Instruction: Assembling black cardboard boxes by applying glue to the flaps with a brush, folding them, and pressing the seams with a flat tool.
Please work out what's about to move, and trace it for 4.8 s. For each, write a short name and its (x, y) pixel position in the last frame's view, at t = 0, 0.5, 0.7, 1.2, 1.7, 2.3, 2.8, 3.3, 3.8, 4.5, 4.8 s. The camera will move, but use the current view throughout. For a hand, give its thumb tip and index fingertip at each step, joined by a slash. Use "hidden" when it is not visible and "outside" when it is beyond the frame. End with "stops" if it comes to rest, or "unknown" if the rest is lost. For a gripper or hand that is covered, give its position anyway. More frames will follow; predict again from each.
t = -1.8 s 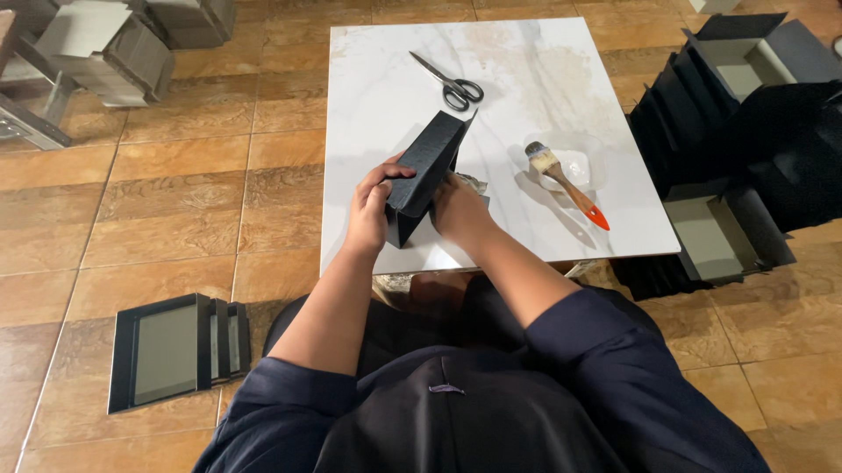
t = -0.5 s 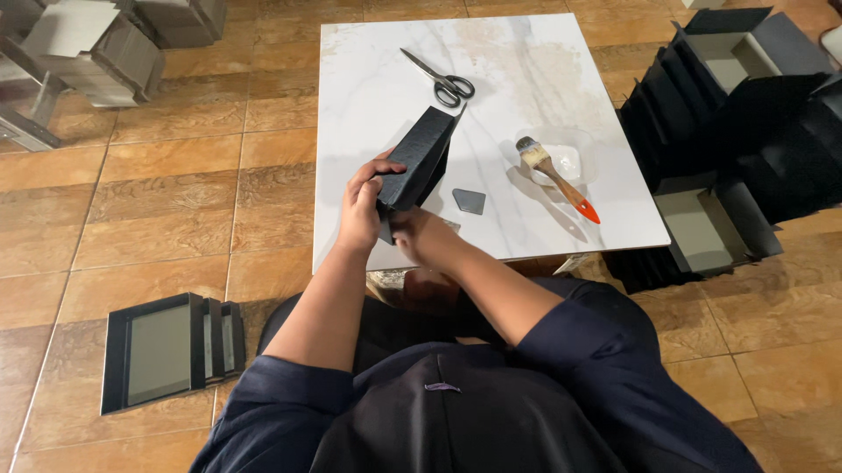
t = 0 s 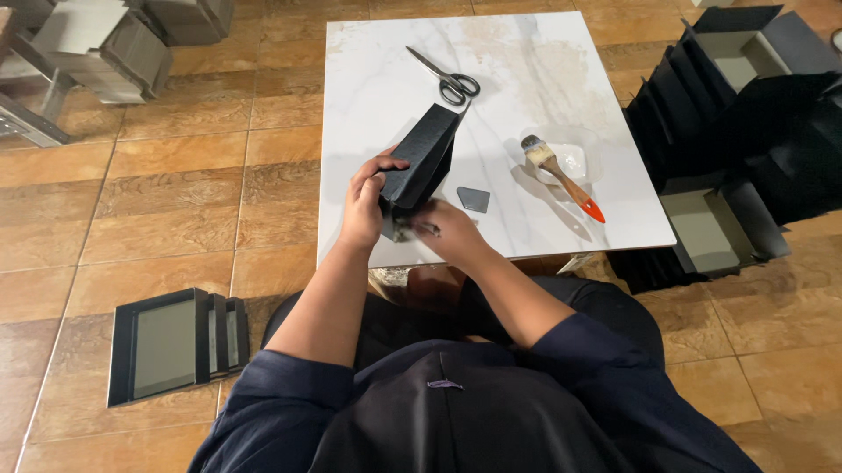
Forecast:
black cardboard box: (421, 166) (423, 167) (421, 167) (422, 166) (421, 168) (377, 160) (382, 187) (395, 192) stops
wooden brush with orange tip: (562, 177) (562, 177) (562, 177) (562, 177) (562, 177) (562, 177) (562, 177) (562, 177) (562, 177) (629, 115) (596, 130)
crumpled grey rag: (407, 227) (481, 193) (480, 196) (454, 229) (448, 216) (440, 200) (512, 187) stops
left hand: (381, 176)/(404, 167) (385, 178)/(409, 168) (385, 177)/(407, 168) (382, 178)/(406, 170) (384, 178)/(406, 169) (325, 194)/(340, 172) (342, 251)/(322, 221) (373, 232)/(341, 194) (379, 240)/(350, 203) (385, 238)/(364, 198) (383, 234)/(365, 195)
right hand: (410, 228)/(408, 220) (428, 196)/(429, 185) (429, 195)/(430, 185) (409, 239)/(395, 240) (430, 191)/(434, 182) (449, 211)/(445, 199) (428, 152)/(425, 137) (447, 169)/(438, 147) (536, 199)/(543, 183) (644, 117)/(654, 117) (604, 116)/(618, 111)

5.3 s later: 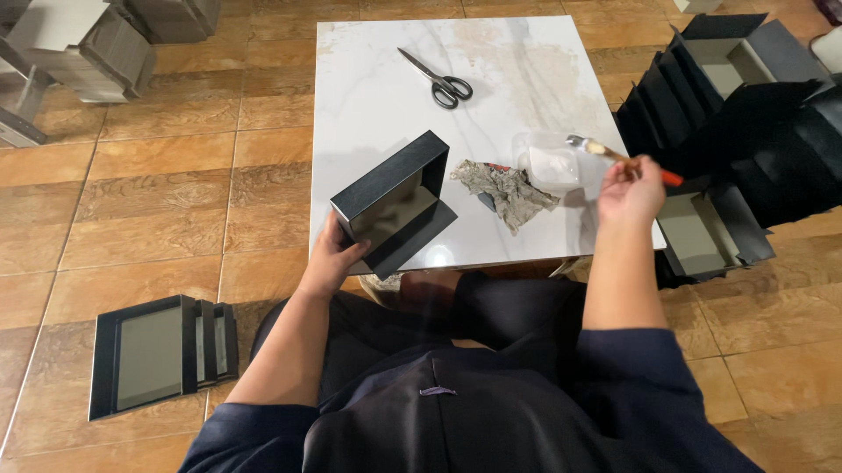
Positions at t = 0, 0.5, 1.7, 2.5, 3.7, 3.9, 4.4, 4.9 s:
wooden brush with orange tip: (622, 160) (447, 225) (412, 223) (413, 217) (603, 133) (589, 138) (618, 160) (433, 217)
right hand: (644, 157)/(642, 163) (441, 218)/(439, 217) (393, 230)/(386, 230) (401, 221)/(399, 222) (591, 120)/(606, 121) (589, 121)/(598, 125) (641, 155)/(640, 165) (420, 223)/(425, 220)

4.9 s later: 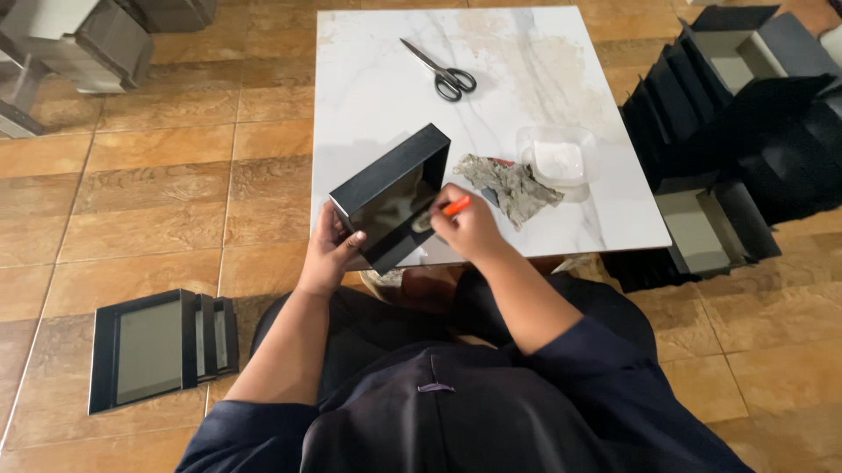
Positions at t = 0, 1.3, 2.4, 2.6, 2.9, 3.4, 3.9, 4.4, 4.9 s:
wooden brush with orange tip: (441, 214) (427, 228) (399, 211) (402, 204) (428, 200) (414, 216) (435, 212) (453, 192) (430, 241)
right hand: (424, 219)/(429, 215) (416, 226)/(416, 218) (393, 216)/(399, 215) (399, 216)/(407, 208) (415, 207)/(419, 195) (396, 226)/(388, 223) (428, 215)/(419, 213) (444, 189)/(434, 185) (416, 252)/(419, 243)

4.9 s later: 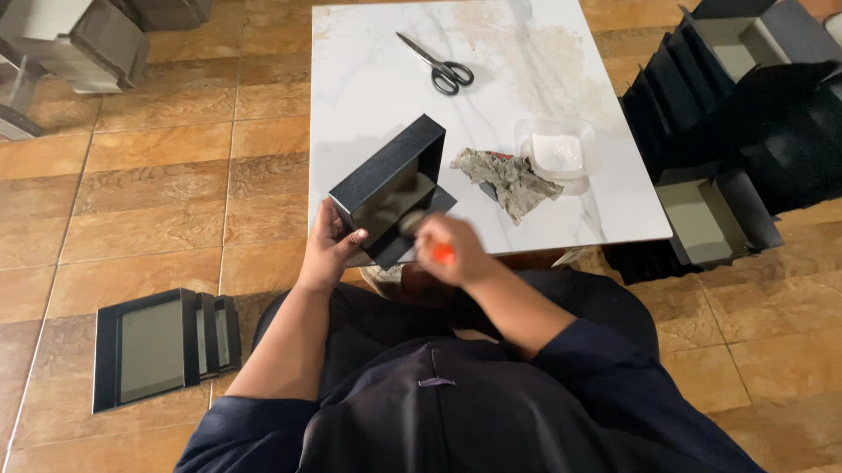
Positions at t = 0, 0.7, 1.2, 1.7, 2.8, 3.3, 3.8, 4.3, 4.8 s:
black cardboard box: (389, 188) (370, 186) (390, 195) (390, 195) (381, 196) stops
wooden brush with orange tip: (429, 238) (582, 167) (561, 170) stops
crumpled grey rag: (508, 180) (508, 180) (508, 180) (494, 184) (443, 251) (477, 220) (434, 258) (425, 168) (430, 240)
left hand: (366, 228)/(347, 192) (331, 214)/(308, 204) (366, 268)/(373, 272) (414, 206)/(399, 184) (410, 201)/(395, 211) (410, 212)/(398, 218) stops
right hand: (416, 249)/(418, 240) (609, 172)/(587, 162) (576, 177)/(567, 182) (497, 197)/(494, 194) (428, 213)/(417, 218) (459, 221)/(461, 214) (425, 242)/(428, 244) (429, 163)/(423, 167) (431, 224)/(425, 226)

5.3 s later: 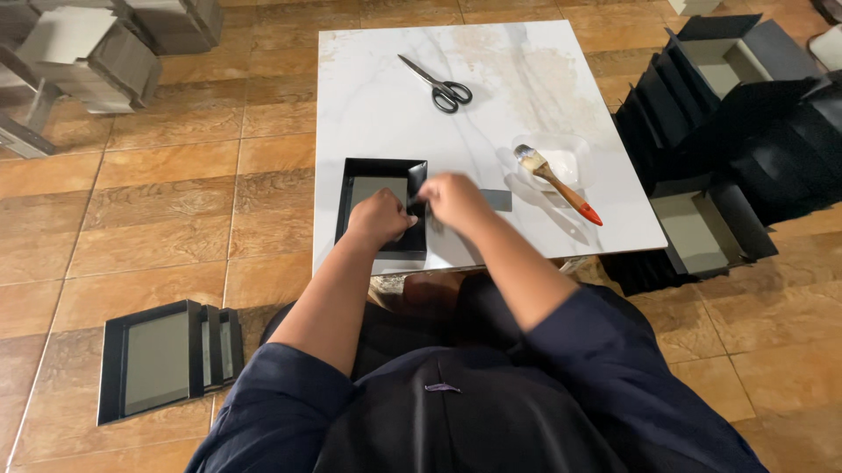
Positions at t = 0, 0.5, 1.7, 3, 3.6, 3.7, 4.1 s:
crumpled grey rag: (428, 210) (422, 185) (422, 211) (419, 175) (432, 267) (425, 231) (428, 180)
right hand: (430, 196)/(423, 200) (428, 185)/(421, 187) (428, 206)/(422, 210) (427, 177)/(422, 179) (423, 249)/(424, 253) (429, 222)/(426, 226) (422, 167)/(421, 169)

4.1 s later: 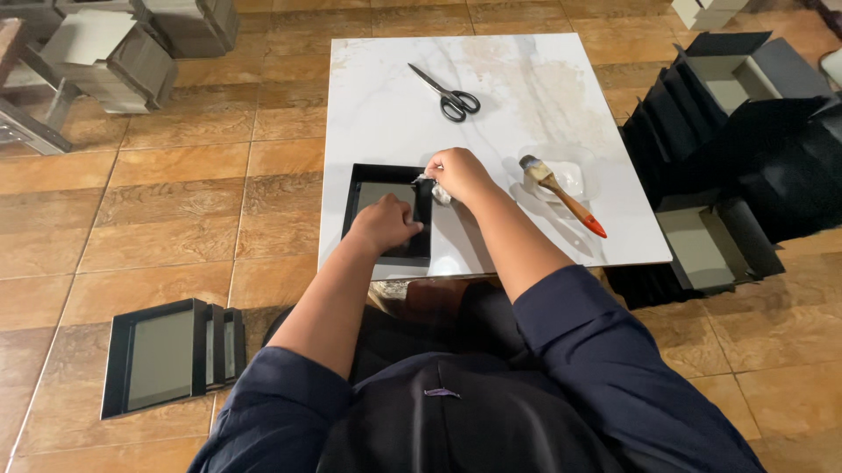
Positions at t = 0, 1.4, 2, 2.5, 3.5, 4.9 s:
crumpled grey rag: (435, 188) (435, 272) (447, 177) (442, 184) (437, 189) (426, 220)
left hand: (420, 228)/(406, 228) (411, 242)/(416, 213) stops
right hand: (430, 175)/(428, 177) (435, 260)/(428, 261) (451, 159)/(445, 151) (443, 171)/(439, 171) (429, 174)/(426, 176) (436, 216)/(428, 220)

